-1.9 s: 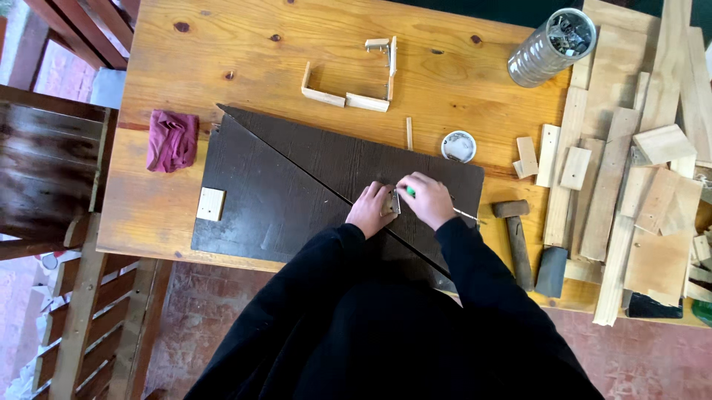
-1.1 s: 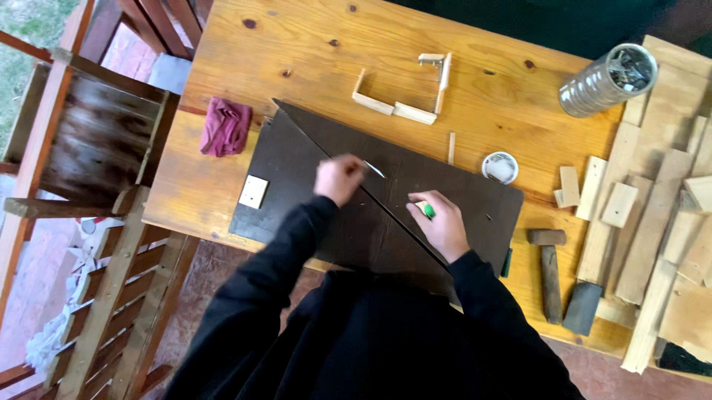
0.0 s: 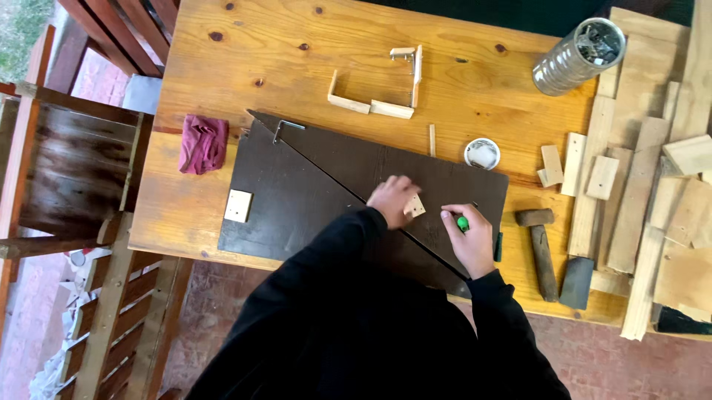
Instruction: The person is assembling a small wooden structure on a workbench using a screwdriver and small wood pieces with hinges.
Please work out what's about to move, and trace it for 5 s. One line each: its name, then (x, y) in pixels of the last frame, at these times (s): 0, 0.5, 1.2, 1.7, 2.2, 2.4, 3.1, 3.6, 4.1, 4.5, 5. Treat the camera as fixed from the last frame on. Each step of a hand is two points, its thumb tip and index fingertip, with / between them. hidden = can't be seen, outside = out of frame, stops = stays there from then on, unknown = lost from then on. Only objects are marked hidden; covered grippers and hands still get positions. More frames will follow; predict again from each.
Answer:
green-handled screwdriver: (462, 223) (461, 228) (438, 219) (441, 219) (442, 217) (442, 219) (465, 237) (455, 224) (463, 230) (468, 223) (462, 212)
small pale wood block with holes: (414, 207) (382, 198) (235, 205) (238, 203) (236, 206) stops
small square tan wood block: (333, 83) (333, 83) (333, 83) (333, 83) (333, 83) (333, 83) (325, 84) (395, 172) (408, 184) (411, 185) (412, 204)
rectangular wood piece with metal bracket: (349, 104) (349, 104) (349, 104) (349, 104) (349, 104) (349, 104) (342, 107) (392, 162) (387, 184) (395, 181) (399, 196)
left hand: (410, 216)/(417, 191) (384, 210)/(377, 188) (247, 212)/(226, 204) (253, 212)/(228, 200) (253, 205)/(222, 195) (291, 171)/(287, 167) (328, 107)/(330, 97) (379, 173)/(382, 167) (377, 189)/(389, 166) (401, 203)/(391, 172) (405, 220)/(401, 190)
right hand: (444, 213)/(442, 208) (442, 218)/(441, 214) (419, 213)/(416, 210) (422, 213)/(420, 210) (423, 211)/(420, 209) (423, 210)/(419, 211) (451, 222)/(448, 229) (439, 215)/(437, 217) (449, 221)/(445, 220) (456, 229)/(458, 206) (460, 209)/(467, 200)

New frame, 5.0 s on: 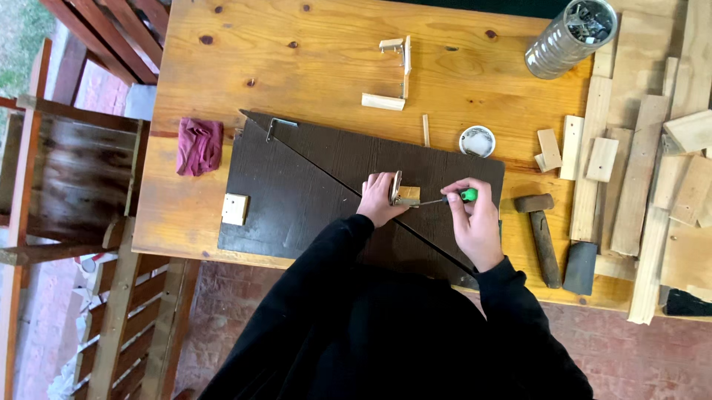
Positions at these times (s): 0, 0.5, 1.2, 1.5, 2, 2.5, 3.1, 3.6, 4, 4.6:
green-handled screwdriver: (456, 197) (450, 197) (442, 200) (438, 201) stops
right hand: (454, 194)/(460, 184) (449, 194)/(455, 186) (438, 199)/(443, 188) (432, 201)/(435, 190) (428, 200)/(430, 187) stops

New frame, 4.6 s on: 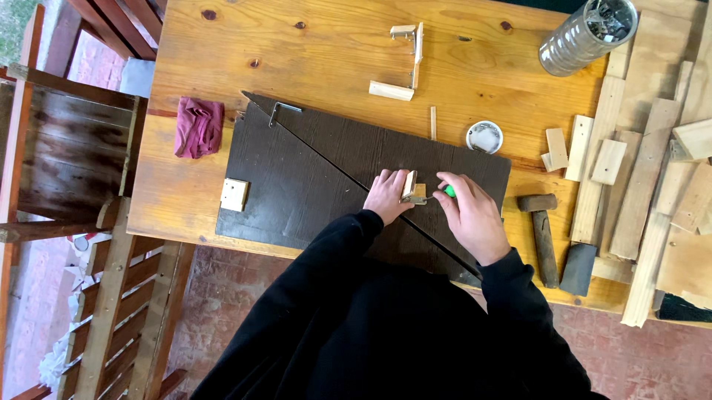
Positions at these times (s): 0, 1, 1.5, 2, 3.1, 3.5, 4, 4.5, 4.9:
green-handled screwdriver: (446, 191) (432, 190) (435, 189) (425, 195) (432, 189) (431, 185) (434, 189) (431, 198) (432, 198)
right hand: (436, 193)/(439, 177) (427, 193)/(420, 172) (427, 192)/(429, 172) (422, 199)/(415, 181) (436, 192)/(425, 171) (431, 193)/(421, 167) (440, 192)/(427, 170) (431, 206)/(425, 190) (428, 202)/(425, 182)

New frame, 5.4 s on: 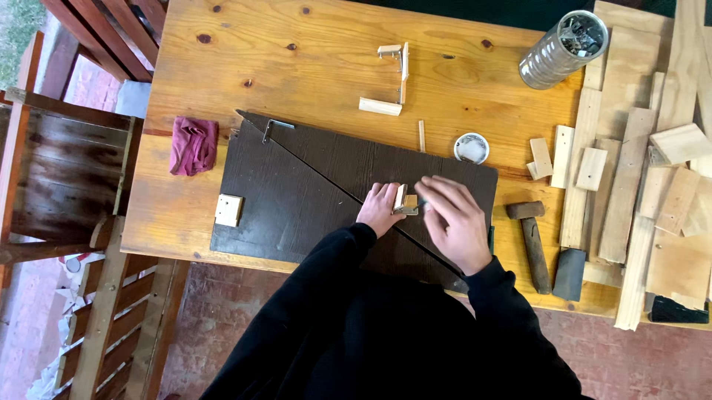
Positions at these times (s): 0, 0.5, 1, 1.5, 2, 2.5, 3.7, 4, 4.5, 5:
green-handled screwdriver: (423, 201) (428, 198) (466, 180) (458, 221) (460, 217) (459, 216) (491, 154) (460, 183) (442, 196) (433, 196)
right hand: (428, 203)/(414, 185) (431, 203)/(423, 182) (455, 182)/(453, 173) (418, 213)/(418, 210) (416, 217)/(413, 210) (420, 219)/(416, 213) (483, 162)/(489, 137) (457, 182)/(463, 164) (430, 199)/(438, 183) (421, 199)/(433, 183)

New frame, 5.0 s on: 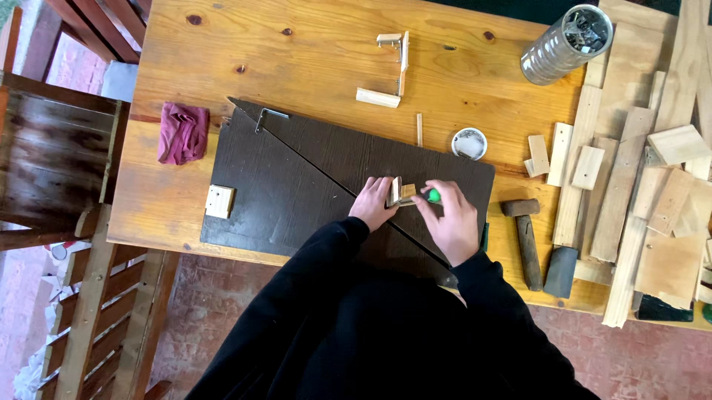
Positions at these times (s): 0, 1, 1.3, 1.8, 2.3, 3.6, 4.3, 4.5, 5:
green-handled screwdriver: (429, 196) (412, 200) (415, 200) (420, 196) (418, 200) (421, 200) (441, 197) (429, 209) (425, 210)
right hand: (417, 198)/(430, 183) (414, 204)/(405, 184) (414, 205)/(409, 184) (426, 197)/(416, 181) (418, 202)/(415, 186) (423, 198)/(424, 188) (419, 193)/(423, 182) (405, 207)/(409, 202) (402, 208)/(403, 202)

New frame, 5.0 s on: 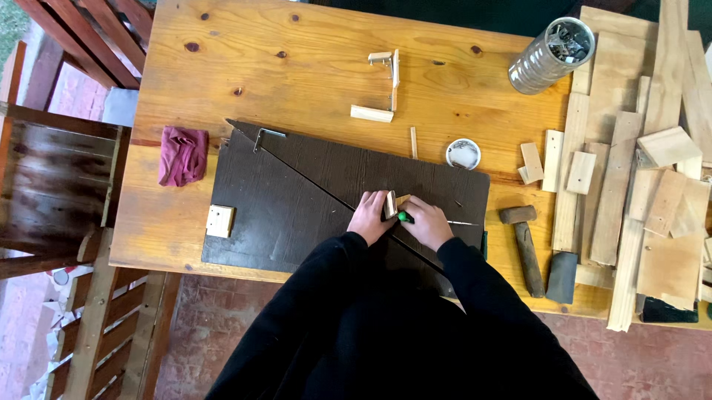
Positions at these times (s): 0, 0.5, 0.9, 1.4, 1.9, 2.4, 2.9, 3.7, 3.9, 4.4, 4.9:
green-handled screwdriver: (423, 219) (478, 162) (437, 200) (474, 217) (464, 217) (449, 211) (428, 207) (477, 199) (466, 199) (455, 203) (437, 202)
small square tan wood block: (403, 201) (405, 203) (399, 203) (404, 207) (299, 184) (225, 171) stops
rectangular wood piece with metal bracket: (390, 204) (391, 205) (379, 193) (429, 190) (420, 193) (402, 192) (393, 200) (397, 210) (398, 212) (401, 218) (403, 217)
left hand: (395, 220)/(390, 194) (396, 221)/(390, 194) (397, 214)/(386, 189) (398, 225)/(397, 194) (309, 197)/(293, 179) (236, 183)/(218, 170) (278, 172)/(270, 159) (398, 227)/(397, 219) (386, 214)/(394, 192) (399, 221)/(383, 187) (396, 215)/(394, 207)
right hand: (400, 219)/(400, 212) (465, 158)/(469, 148) (418, 204)/(416, 193) (452, 211)/(455, 206) (443, 209)/(447, 204) (428, 205)/(431, 199) (414, 207)/(416, 201) (464, 199)/(466, 188) (464, 203)/(468, 187) (452, 203)/(453, 190) (434, 202)/(439, 195)

